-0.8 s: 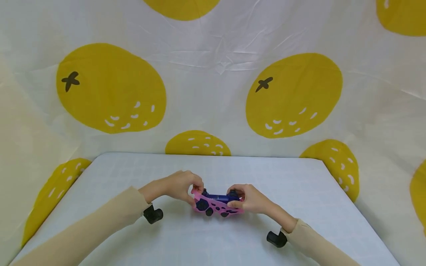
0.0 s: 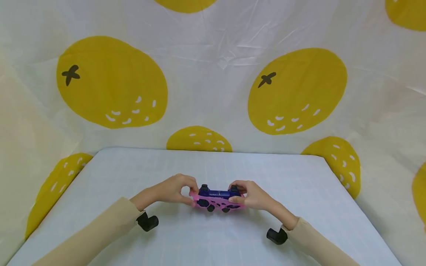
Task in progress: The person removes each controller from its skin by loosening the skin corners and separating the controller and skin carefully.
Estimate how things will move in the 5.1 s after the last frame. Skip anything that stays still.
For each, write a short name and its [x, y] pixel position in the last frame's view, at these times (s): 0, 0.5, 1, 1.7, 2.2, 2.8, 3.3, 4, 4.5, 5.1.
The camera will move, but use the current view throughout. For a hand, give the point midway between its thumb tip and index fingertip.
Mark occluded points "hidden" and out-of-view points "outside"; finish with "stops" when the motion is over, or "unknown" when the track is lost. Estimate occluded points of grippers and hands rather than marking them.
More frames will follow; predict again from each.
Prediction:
left hand: [194, 203] [194, 202] [193, 206] [191, 209] [189, 212] [194, 209] [194, 203] [195, 193] [204, 187] [204, 188]
right hand: [228, 198] [228, 199] [228, 199] [228, 198] [228, 197] [228, 196] [228, 194] [227, 193] [227, 188] [229, 186]

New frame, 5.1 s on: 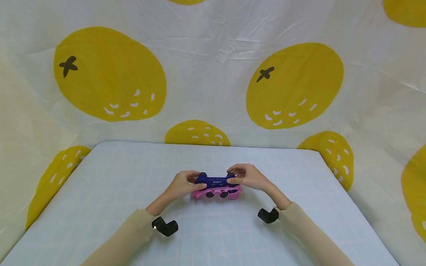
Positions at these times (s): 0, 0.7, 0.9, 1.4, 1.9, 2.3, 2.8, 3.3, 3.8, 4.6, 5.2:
right hand: [227, 179] [233, 175] [234, 177] [229, 184] [225, 186] [225, 185] [223, 182] [222, 187] [219, 188] [224, 198] [237, 181]

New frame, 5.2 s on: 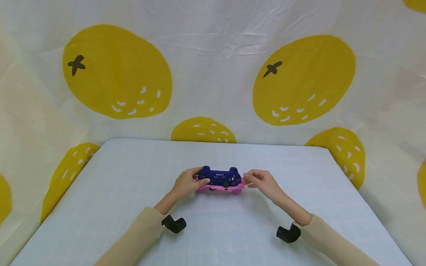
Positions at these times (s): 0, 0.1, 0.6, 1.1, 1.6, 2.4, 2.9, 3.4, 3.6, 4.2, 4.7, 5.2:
pink silicone controller skin: [220, 189] [220, 189] [211, 187] [210, 187] [206, 188] [210, 192] [212, 191] [220, 191] stops
right hand: [243, 179] [245, 179] [218, 185] [213, 191] [214, 191] [213, 197] [218, 196] [245, 180] [242, 182] [242, 186] [242, 187] [241, 190]

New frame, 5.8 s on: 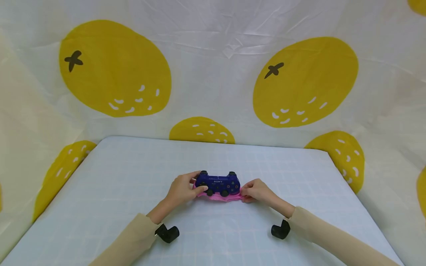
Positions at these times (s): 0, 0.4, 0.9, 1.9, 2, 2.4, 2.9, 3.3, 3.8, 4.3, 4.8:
left hand: [203, 182] [203, 181] [202, 179] [194, 184] [193, 185] [192, 187] [193, 187] [192, 188] [191, 190] stops
right hand: [240, 195] [241, 193] [236, 187] [233, 188] stops

